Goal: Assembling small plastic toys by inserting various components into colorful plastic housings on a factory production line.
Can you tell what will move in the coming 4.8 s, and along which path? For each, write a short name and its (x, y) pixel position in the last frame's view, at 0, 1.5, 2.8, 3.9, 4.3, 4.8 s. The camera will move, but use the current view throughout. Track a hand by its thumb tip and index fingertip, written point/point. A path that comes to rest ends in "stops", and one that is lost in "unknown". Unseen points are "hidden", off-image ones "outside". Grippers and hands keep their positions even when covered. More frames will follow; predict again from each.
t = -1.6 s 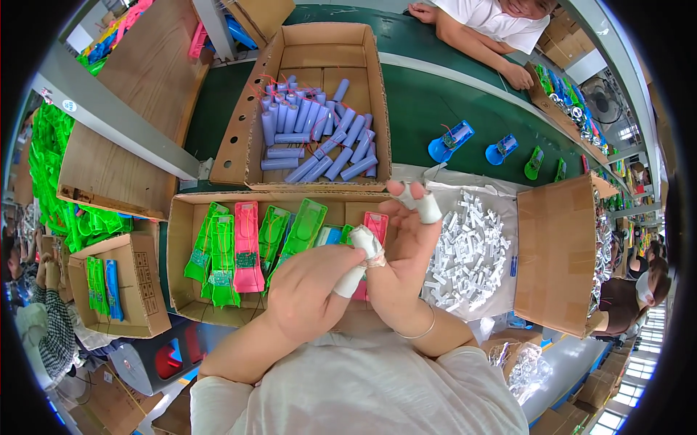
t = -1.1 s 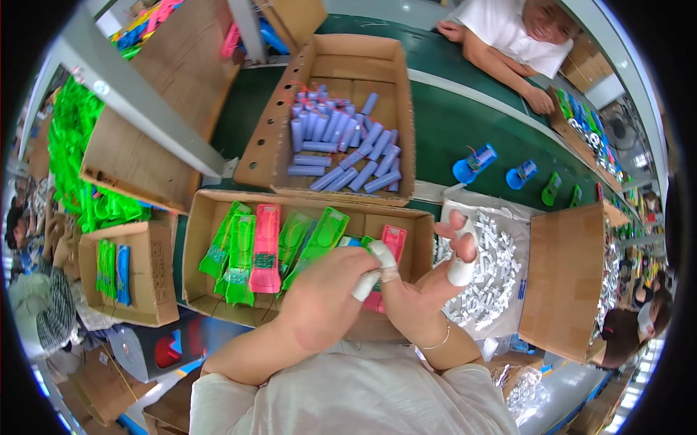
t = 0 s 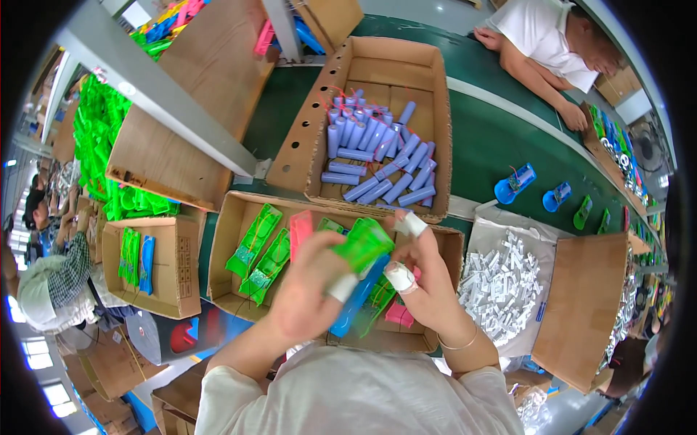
green plastic housing: (360, 247) (347, 228) (376, 248) (387, 260) (394, 271) (488, 181)
purple battery: hidden (356, 132) (381, 234) (391, 256) (399, 268) (509, 169)
left hand: (346, 283)/(347, 273) (361, 265)/(346, 204) (366, 256)/(370, 234) (379, 279)/(386, 239) (390, 293)/(397, 255) (313, 250)/(294, 227)
right hand: (388, 268)/(393, 227) (360, 131)/(365, 119) (503, 245)/(508, 236) (409, 250)/(414, 241) (415, 249)/(421, 237) (524, 163)/(519, 153)

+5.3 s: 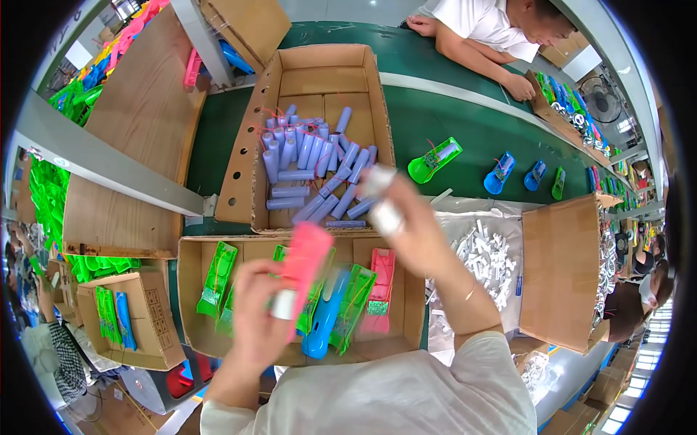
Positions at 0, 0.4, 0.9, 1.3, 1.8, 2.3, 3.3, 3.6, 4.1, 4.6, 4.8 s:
pink plastic housing: (302, 272) (363, 284) (315, 259) (293, 263) (313, 268) (326, 269) (332, 278) (348, 284) (349, 279) (346, 290) (428, 172)
purple battery: hidden hidden hidden hidden (327, 174) (334, 258) (323, 267) (348, 279) (355, 279) (366, 276) (458, 150)
small white plastic clip: hidden hidden hidden hidden hidden hidden hidden (413, 248) (360, 253) hidden hidden
left hand: (292, 295)/(291, 289) (363, 309)/(371, 262) (322, 287)/(319, 243) (309, 274)/(296, 239) (332, 295)/(319, 243) (336, 302)/(324, 241) (328, 285)/(332, 259) (345, 299)/(351, 263) (350, 305)/(353, 271) (361, 302)/(360, 262) (300, 293)/(283, 252)
right hand: (377, 205)/(368, 184) (388, 221)/(369, 208) (339, 292)/(342, 281) (324, 212)/(324, 204) (328, 168)/(331, 155) (347, 299)/(348, 287) (478, 234)/(479, 228) (416, 254)/(421, 243) (371, 263)/(379, 252) (376, 244)/(366, 228) (472, 138)/(464, 126)

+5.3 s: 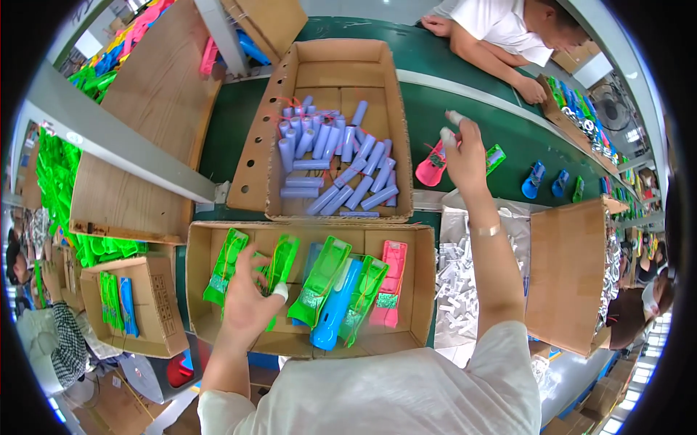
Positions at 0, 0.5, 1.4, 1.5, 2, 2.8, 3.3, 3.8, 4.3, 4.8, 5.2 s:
green plastic housing: (281, 266) (373, 275) (316, 245) (308, 244) (315, 248) (332, 252) (329, 255) (338, 258) (351, 258) (352, 259) (360, 262)
purple battery: hidden hidden hidden hidden (316, 145) (333, 241) (320, 240) (333, 244) (352, 254) (358, 254) (363, 261)
small white plastic clip: hidden hidden hidden hidden hidden hidden hidden (463, 223) (399, 236) (371, 227) (373, 232)
left hand: (281, 292)/(258, 248) (377, 309)/(370, 245) (324, 263)/(311, 228) (319, 267)/(304, 226) (333, 271)/(316, 223) (338, 289)/(330, 231) (318, 261)/(321, 238) (335, 264)/(337, 244) (347, 277)/(347, 240) (354, 281)/(352, 238) (359, 287)/(359, 239)
right hand: (448, 133)/(451, 116) (403, 226)/(369, 202) (342, 291)/(344, 279) (338, 286)/(339, 272) (318, 149)/(322, 134) (352, 288)/(347, 272) (433, 231)/(445, 214) (473, 232)/(475, 228) (404, 250)/(404, 233) (389, 234)/(390, 224) (385, 242)/(388, 242)

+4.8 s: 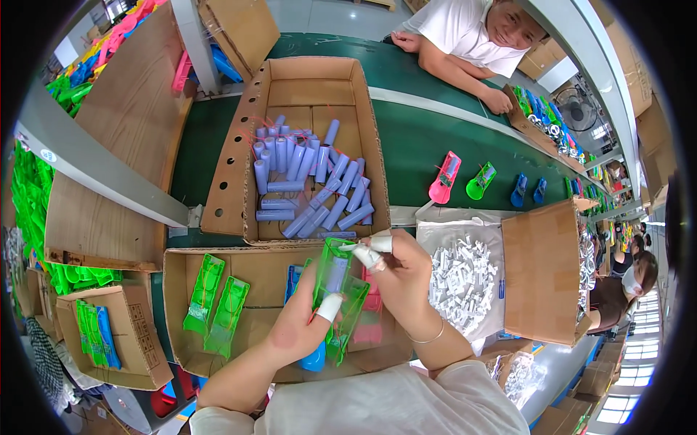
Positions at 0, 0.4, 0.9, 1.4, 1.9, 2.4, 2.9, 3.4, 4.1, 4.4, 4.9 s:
green plastic housing: (333, 281) (342, 284) (398, 221) (413, 176) (433, 174) stops
green plastic housing: (204, 294) (204, 294) (204, 294) (204, 294) (182, 290) (265, 283) (315, 261) (298, 258) (304, 272) (305, 274) (313, 272)
purple battery: (337, 275) (343, 282) (419, 198) (430, 181) (441, 163) stops
purple battery: hidden hidden hidden hidden hidden hidden hidden hidden (265, 177) (284, 160) (320, 262)
left hand: (336, 301)/(329, 259) (341, 307)/(336, 260) (302, 305)/(279, 253) (204, 319)/(181, 278) (193, 315)/(180, 286) (284, 316)/(265, 262) (324, 305)/(320, 253) (308, 293)/(295, 252) (313, 294)/(301, 259) (315, 303)/(305, 258) (321, 312)/(315, 262)
right hand: (366, 254)/(367, 243) (362, 261)/(365, 261) (431, 179)/(423, 167) (426, 149)/(427, 137) (464, 222)/(474, 206) (542, 239)/(541, 228) (352, 273)/(349, 259) (321, 290)/(331, 279) (270, 180)/(265, 165) (284, 174)/(286, 148) (337, 306)/(328, 290)

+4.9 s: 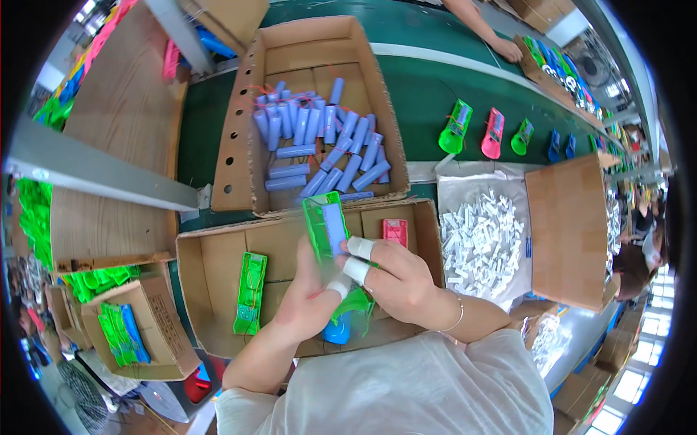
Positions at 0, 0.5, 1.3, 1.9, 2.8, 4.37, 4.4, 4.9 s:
green plastic housing: (330, 239) (331, 247) (335, 246) (309, 250) (353, 256) (453, 118) (444, 121) (452, 132)
green plastic housing: (249, 294) (249, 294) (249, 294) (249, 294) (249, 294) (253, 279) (253, 281) (285, 246)
purple battery: (334, 228) (349, 210) (339, 238) (312, 238) (355, 245) (468, 106) (459, 108) (461, 122)
left hand: (340, 281)/(330, 229) (346, 288)/(334, 231) (344, 284)/(331, 229) (313, 253)/(320, 228) (362, 272)/(359, 238) (264, 304)/(242, 270) (256, 310)/(241, 278) (307, 274)/(286, 230)
right hand: (357, 275)/(345, 258) (357, 263)/(350, 244) (362, 284)/(352, 269) (362, 281)/(367, 272) (425, 207)/(429, 197) (474, 103)/(468, 97) (473, 103)/(469, 99) (350, 229)/(348, 211)

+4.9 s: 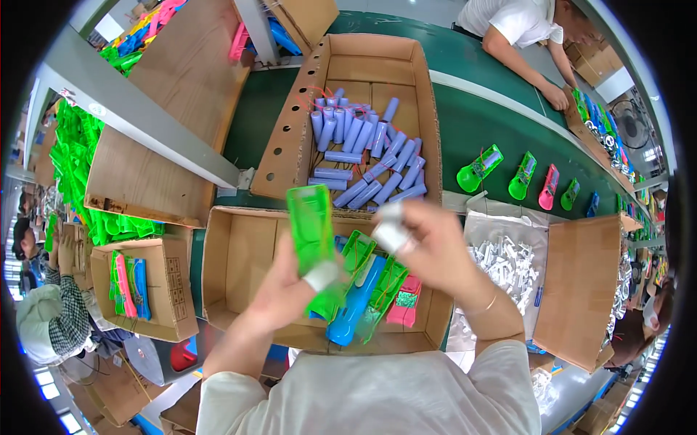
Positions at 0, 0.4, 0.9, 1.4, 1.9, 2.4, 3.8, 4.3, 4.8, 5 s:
green plastic housing: (314, 241) (330, 233) (322, 238) (334, 241) (344, 241) (338, 244) (370, 263) (379, 269) (484, 151) (475, 162)
purple battery: (490, 160) (490, 160) (490, 160) (490, 160) (490, 160) (490, 160) (490, 160) (490, 160) (499, 142) (488, 154)
purple battery: hidden hidden hidden (327, 156) (346, 227) (337, 234) (373, 259) (380, 267) (499, 142) (488, 154)
left hand: (329, 272)/(318, 227) (341, 265)/(331, 223) (335, 261)/(324, 221) (342, 272)/(334, 218) (348, 278)/(341, 218) (333, 254)/(335, 223) (366, 288)/(368, 241) (369, 299)/(376, 251) (325, 299)/(324, 268) (324, 297)/(323, 274)
right hand: (379, 238)/(381, 222) (355, 270)/(362, 256) (342, 148)/(340, 135) (327, 155)/(335, 141) (363, 281)/(353, 260) (360, 284)/(362, 271) (402, 248)/(403, 236) (413, 243)/(411, 223) (515, 136)/(512, 130) (503, 141)/(506, 131)

